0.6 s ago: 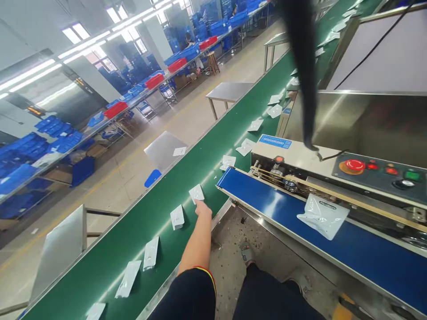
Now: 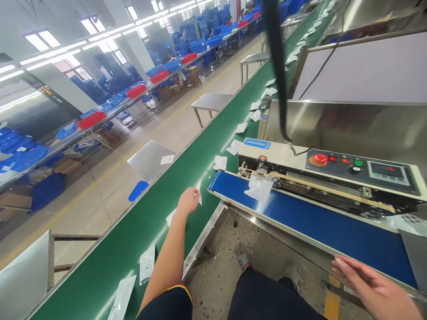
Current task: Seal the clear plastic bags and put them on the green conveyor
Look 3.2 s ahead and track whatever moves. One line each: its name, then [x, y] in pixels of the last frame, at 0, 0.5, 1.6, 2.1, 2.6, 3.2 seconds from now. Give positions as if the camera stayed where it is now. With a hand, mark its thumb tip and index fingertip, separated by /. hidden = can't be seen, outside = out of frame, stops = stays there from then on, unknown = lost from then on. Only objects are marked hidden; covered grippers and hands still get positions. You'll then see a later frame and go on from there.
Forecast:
clear plastic bag: [198, 196] outside outside [273, 175] stops
clear plastic bag: [171, 218] [171, 218] [171, 218] [171, 218] [204, 190] [404, 235]
left hand: [198, 192]/[200, 194] [325, 218]/[317, 199] [352, 205]/[349, 214] [204, 201]/[208, 204] [196, 192]/[195, 195] [325, 219]/[312, 217]
right hand: [328, 255]/[324, 254] [345, 228]/[327, 224] [381, 216]/[378, 222] unknown

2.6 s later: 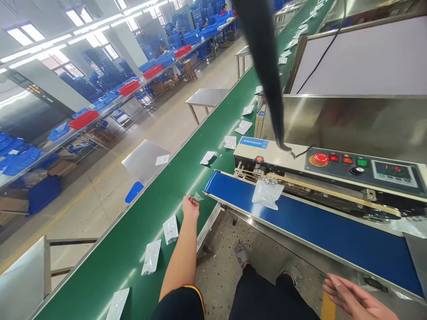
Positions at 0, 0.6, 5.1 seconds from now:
clear plastic bag: [197, 196] [411, 260] hidden
clear plastic bag: [151, 257] [151, 257] [197, 190]
left hand: [191, 195]/[190, 198] [325, 227]/[311, 223] [192, 188]/[191, 191]
right hand: [325, 271]/[318, 272] [350, 248]/[332, 240] unknown

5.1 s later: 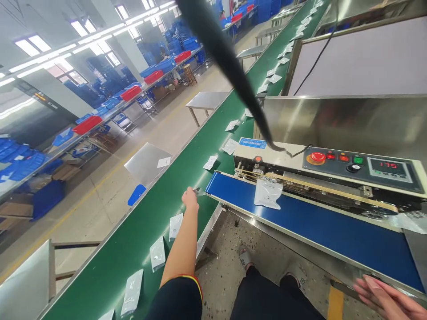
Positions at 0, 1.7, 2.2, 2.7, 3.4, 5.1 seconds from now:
clear plastic bag: [199, 191] [303, 207] [303, 207] [303, 207] [303, 207] hidden
clear plastic bag: [176, 226] [176, 226] [190, 213] [202, 201] [401, 254] [264, 191]
clear plastic bag: [157, 253] [157, 253] [157, 253] [157, 253] [157, 253] [199, 184]
left hand: [193, 189]/[193, 192] [300, 200]/[297, 202] unknown

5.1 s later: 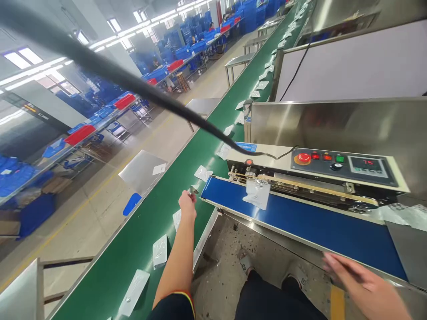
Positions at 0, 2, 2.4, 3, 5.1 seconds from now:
clear plastic bag: [193, 190] [263, 184] [263, 184] [263, 184] hidden
clear plastic bag: [177, 219] [194, 195] [192, 186] [366, 235] [262, 182]
clear plastic bag: [159, 251] [159, 251] [159, 251] [159, 251] [200, 176]
left hand: [189, 190]/[191, 191] [190, 200]/[193, 203] [188, 186]/[188, 188] [313, 219]/[307, 224] [196, 183]/[197, 185]

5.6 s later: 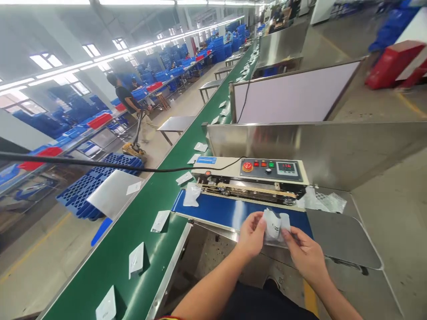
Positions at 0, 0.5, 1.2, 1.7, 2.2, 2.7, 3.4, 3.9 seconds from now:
clear plastic bag: [275, 226] [325, 213] [182, 191] [182, 191] [182, 191] [182, 191] hidden hidden
clear plastic bag: [160, 220] [160, 220] [160, 220] [169, 201] [157, 196] [265, 222] [308, 215] [264, 208]
left hand: [266, 218]/[267, 218] [308, 210]/[303, 214] [196, 208]/[198, 209] [170, 205]/[172, 208] [164, 198]/[167, 200] [261, 222]/[258, 213] [289, 205]/[291, 216] [222, 223]/[225, 225]
right hand: [282, 230]/[279, 230] [324, 217]/[326, 220] unknown

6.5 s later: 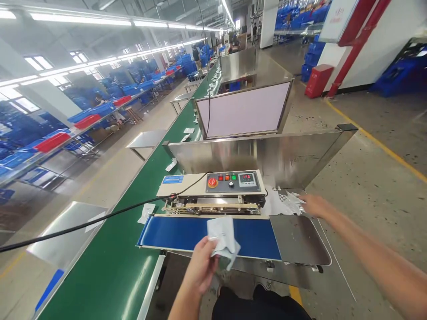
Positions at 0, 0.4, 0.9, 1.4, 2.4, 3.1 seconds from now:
clear plastic bag: [221, 234] [275, 225] [279, 236] [283, 236] [225, 224] [225, 224]
clear plastic bag: [229, 252] [292, 231] [308, 250] [311, 266] [276, 232] [283, 229]
left hand: [222, 239]/[219, 239] [277, 225]/[271, 231] [273, 224]/[272, 229] [269, 228]/[274, 234] [273, 228]/[277, 241] [276, 222]/[277, 235]
right hand: [304, 202]/[296, 201] [289, 233]/[275, 220] [291, 245]/[286, 241] [293, 232]/[293, 239] [287, 216]/[279, 215] [292, 225]/[290, 230]

